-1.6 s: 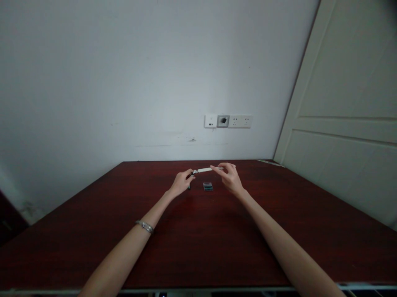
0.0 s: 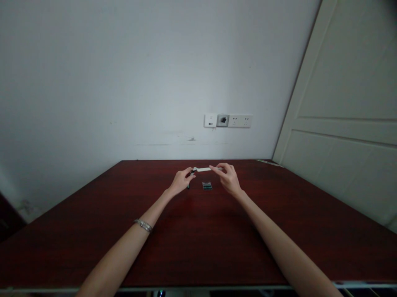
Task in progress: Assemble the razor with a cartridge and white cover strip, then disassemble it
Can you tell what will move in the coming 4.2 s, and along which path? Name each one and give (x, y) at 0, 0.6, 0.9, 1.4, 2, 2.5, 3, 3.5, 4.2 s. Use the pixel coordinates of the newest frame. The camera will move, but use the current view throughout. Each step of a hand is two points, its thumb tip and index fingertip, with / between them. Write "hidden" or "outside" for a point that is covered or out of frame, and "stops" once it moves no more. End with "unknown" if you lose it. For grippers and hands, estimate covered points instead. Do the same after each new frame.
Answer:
gray and black razor handle: (190, 177) (197, 179) stops
left hand: (195, 176)/(195, 175) (203, 179)/(200, 181) (203, 181)/(199, 182) stops
right hand: (220, 172)/(209, 167) (216, 171)/(210, 163) (217, 173)/(209, 166) (216, 174)/(208, 167) (218, 174)/(209, 168) (215, 175)/(206, 169) stops

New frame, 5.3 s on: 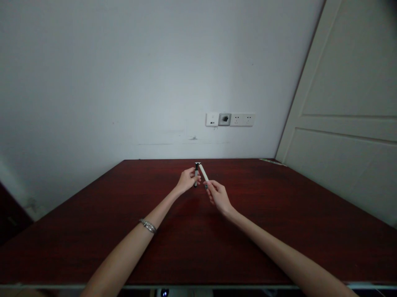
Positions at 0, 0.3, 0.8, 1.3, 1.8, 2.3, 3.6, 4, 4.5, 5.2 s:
left hand: (200, 178)/(199, 175) (203, 179)/(200, 177) (203, 179)/(201, 176) (204, 180)/(201, 178) (203, 181)/(202, 178) (202, 181)/(200, 179) (195, 176)/(198, 176) (194, 177)/(198, 176) stops
right hand: (207, 180)/(204, 184) (207, 181)/(204, 185) (206, 184)/(204, 188) (208, 183)/(206, 187) (204, 183)/(203, 189) (204, 181)/(202, 187) (213, 174)/(214, 179) (214, 173)/(216, 178) (213, 173)/(213, 176) (209, 174)/(209, 176)

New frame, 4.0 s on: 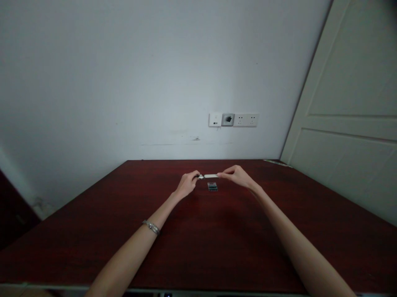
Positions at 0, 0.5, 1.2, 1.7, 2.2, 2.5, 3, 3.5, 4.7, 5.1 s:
left hand: (197, 178)/(202, 177) (195, 177)/(200, 177) (195, 177)/(200, 177) (196, 178)/(201, 178) (195, 177)/(201, 176) (193, 175)/(199, 174) (194, 177)/(200, 176) (201, 177)/(200, 174) (209, 185)/(205, 186) (208, 187)/(205, 186)
right hand: (218, 175)/(220, 180) (217, 175)/(217, 177) (213, 176)/(213, 178) (214, 175)/(214, 178) (215, 177)/(214, 180) (215, 176)/(215, 179) (215, 177)/(215, 179) (223, 172)/(221, 172) (216, 170)/(215, 170) (218, 170)/(218, 171)

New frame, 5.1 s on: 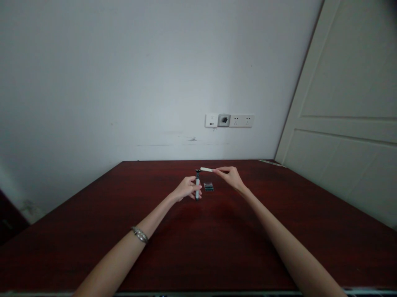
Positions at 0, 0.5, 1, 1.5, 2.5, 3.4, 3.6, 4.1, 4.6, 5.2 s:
long white toothbrush-like stick: (213, 171) (218, 165) (208, 181) (205, 190) (208, 185) (207, 184) (204, 187) (210, 180) (215, 185) (211, 183)
left hand: (204, 187)/(201, 186) (201, 185)/(199, 183) (203, 185)/(201, 183) (204, 185)/(201, 183) (206, 188)/(202, 186) (205, 187)/(201, 184) (205, 188)/(202, 184) (202, 186)/(202, 184) (195, 184)/(202, 182) (193, 181)/(199, 180)
right hand: (214, 171)/(213, 172) (219, 167)/(217, 170) (208, 183)/(207, 188) (206, 188)/(205, 194) (208, 185)/(208, 191) (206, 187)/(205, 193) (204, 187)/(204, 193) (211, 187)/(209, 191) (217, 184)/(220, 193) (214, 184)/(216, 192)

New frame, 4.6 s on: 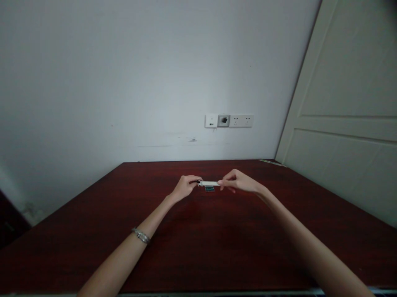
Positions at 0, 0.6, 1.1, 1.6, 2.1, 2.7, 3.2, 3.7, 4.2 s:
long white toothbrush-like stick: (216, 184) (213, 183) (216, 182) (212, 185) (212, 183) (212, 179) (214, 170) (210, 175) (208, 172)
left hand: (197, 183)/(203, 182) (195, 181)/(201, 180) (194, 181)/(200, 181) (195, 181)/(201, 181) (195, 182)/(201, 182) (195, 181)/(200, 180) (203, 182)/(201, 181) (205, 182)/(202, 182) (202, 178)/(200, 179)
right hand: (219, 184)/(222, 192) (216, 183)/(218, 191) (218, 182)/(220, 190) (215, 184)/(216, 191) (215, 183)/(217, 189) (214, 180)/(217, 186) (214, 171)/(212, 175) (209, 176)/(208, 180) (206, 174)/(206, 178)

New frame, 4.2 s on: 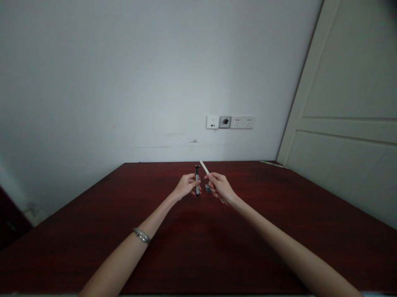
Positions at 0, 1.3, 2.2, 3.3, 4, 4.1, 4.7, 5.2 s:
long white toothbrush-like stick: (208, 174) (212, 169) (210, 175) (209, 173) (206, 179) (204, 181) (211, 175) (207, 175)
right hand: (206, 177)/(206, 181) (214, 169)/(214, 170) (218, 177)/(209, 174) (216, 178)/(207, 173) (209, 185)/(203, 173) (207, 185)/(202, 174) (212, 182)/(207, 171) (213, 181)/(206, 171)

